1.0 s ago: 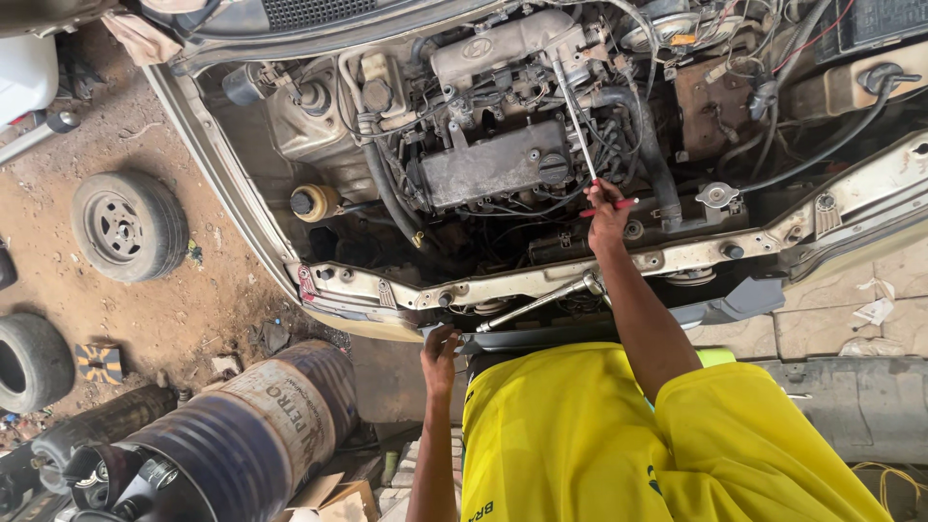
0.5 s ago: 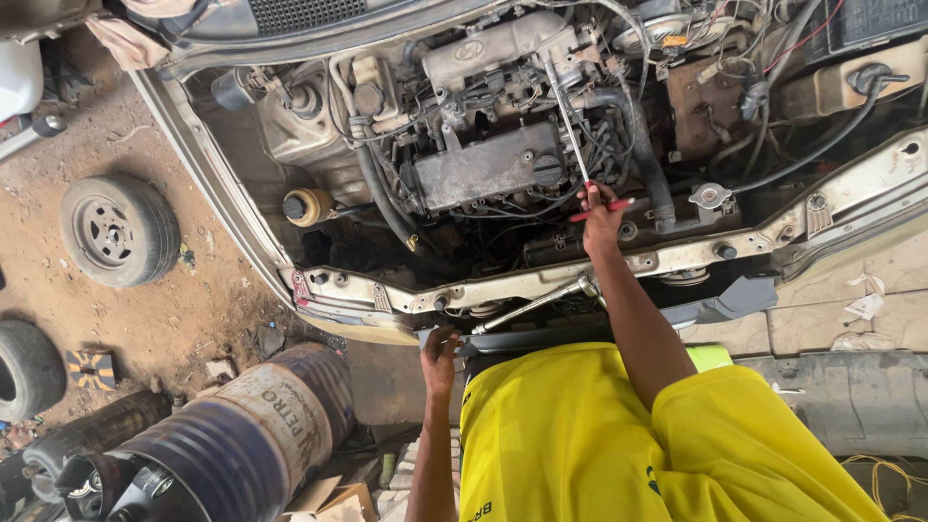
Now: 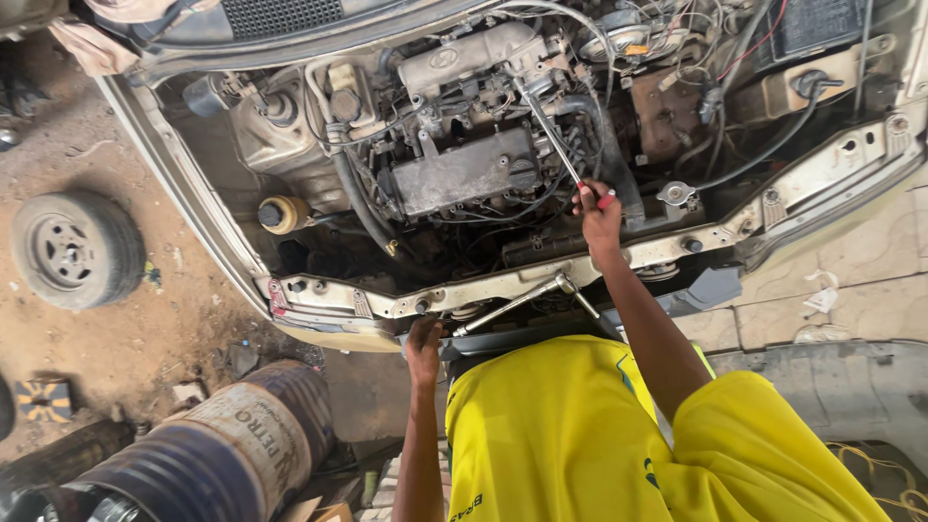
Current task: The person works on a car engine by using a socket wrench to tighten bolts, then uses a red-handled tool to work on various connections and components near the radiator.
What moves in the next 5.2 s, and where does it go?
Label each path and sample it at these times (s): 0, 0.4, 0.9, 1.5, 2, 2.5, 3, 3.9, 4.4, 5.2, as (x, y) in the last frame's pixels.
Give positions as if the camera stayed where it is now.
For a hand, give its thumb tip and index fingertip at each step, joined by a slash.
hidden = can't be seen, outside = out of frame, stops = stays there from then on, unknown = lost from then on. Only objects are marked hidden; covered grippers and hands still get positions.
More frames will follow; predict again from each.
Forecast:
red-handled T socket wrench: (563, 155) (594, 189) (648, 189) (649, 245) (647, 269) (655, 275) (633, 261) (736, 401) (826, 395) (873, 346)
left hand: (439, 325)/(436, 317) (446, 323)/(444, 315) (449, 331)/(446, 321) (456, 348)/(453, 338) (472, 356)/(468, 345) (465, 374)/(462, 364) (483, 424)/(477, 410) (646, 417)/(643, 404) (730, 379)/(707, 347) (775, 328)/(755, 315)
right hand: (584, 188)/(579, 185) (618, 229)/(609, 228) (664, 239)/(653, 236) (667, 292)/(658, 289) (665, 316)/(656, 310) (674, 323)/(662, 316) (662, 312)/(651, 305) (797, 438)/(781, 422) (876, 433)/(866, 421) outside

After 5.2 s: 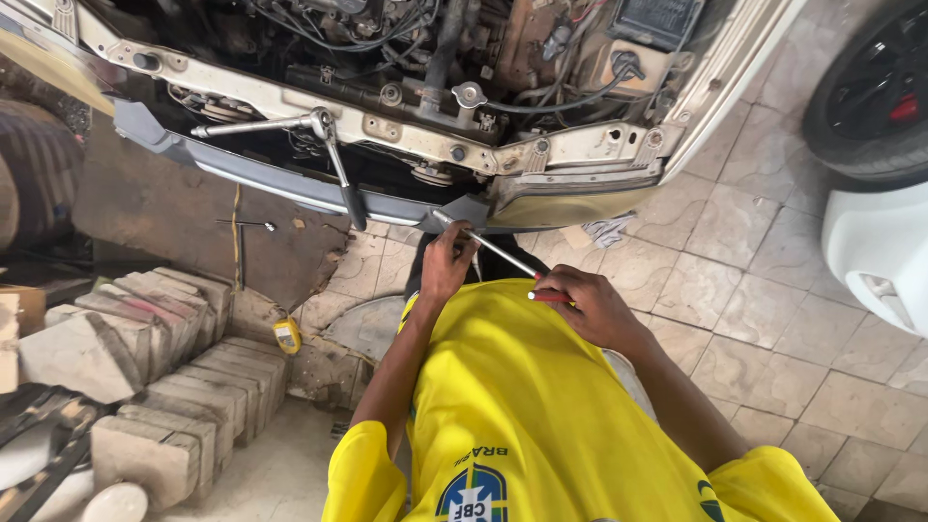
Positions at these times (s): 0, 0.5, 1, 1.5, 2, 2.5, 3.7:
red-handled T socket wrench: (503, 254) (519, 219) (522, 171) (522, 57) (534, 73) (526, 60) (427, 224)
left hand: (477, 243)/(470, 227) (499, 201)/(499, 182) (492, 165)/(489, 135) (449, 118)/(436, 109) (451, 116)/(438, 110) (452, 118)/(439, 113) (458, 188)/(450, 177)
right hand: (545, 301)/(538, 291) (549, 276)/(548, 261) (543, 215)/(549, 195) (526, 63)/(527, 65) (518, 73)/(519, 75) (506, 54)/(507, 58) (477, 241)/(466, 221)

